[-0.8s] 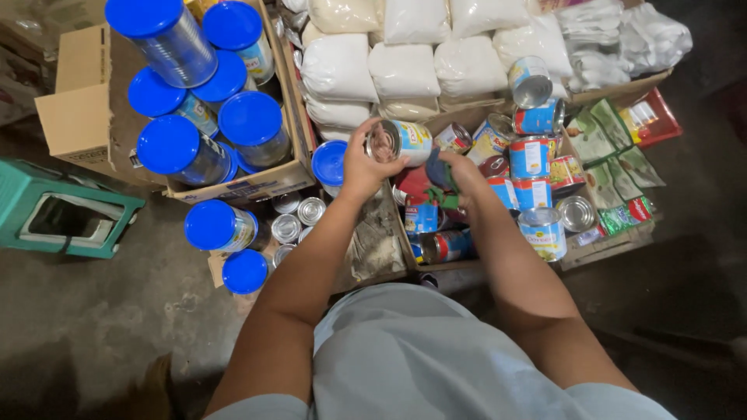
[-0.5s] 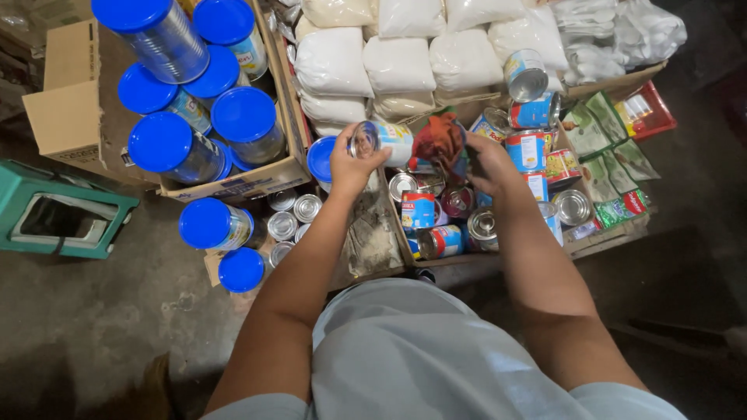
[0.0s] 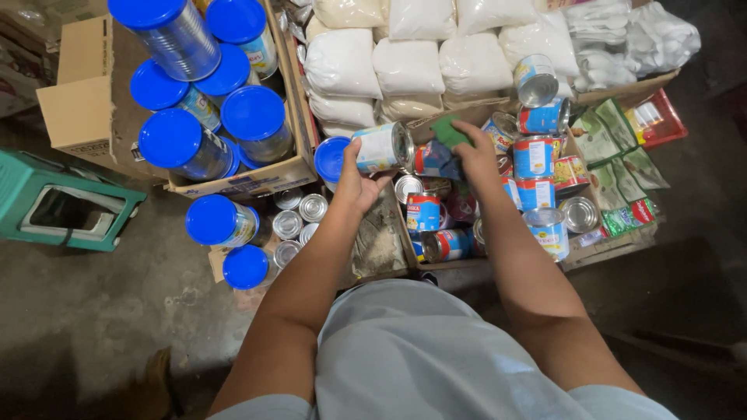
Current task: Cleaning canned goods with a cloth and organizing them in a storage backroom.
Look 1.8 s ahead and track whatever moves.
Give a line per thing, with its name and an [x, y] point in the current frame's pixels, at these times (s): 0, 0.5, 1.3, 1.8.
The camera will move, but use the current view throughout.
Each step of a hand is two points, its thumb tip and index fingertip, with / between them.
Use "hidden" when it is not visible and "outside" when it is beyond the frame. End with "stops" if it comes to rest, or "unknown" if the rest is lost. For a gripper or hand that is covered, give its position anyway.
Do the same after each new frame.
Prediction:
green, red and blue cloth: [445, 142] [401, 117] [453, 119] [402, 147]
left hand: [357, 141]/[374, 140] [356, 136]/[381, 140] [349, 133]/[385, 143] [357, 133]/[391, 142]
right hand: [456, 146]/[456, 124] [411, 145]/[401, 114] [465, 138]/[460, 117] [405, 165]/[389, 147]

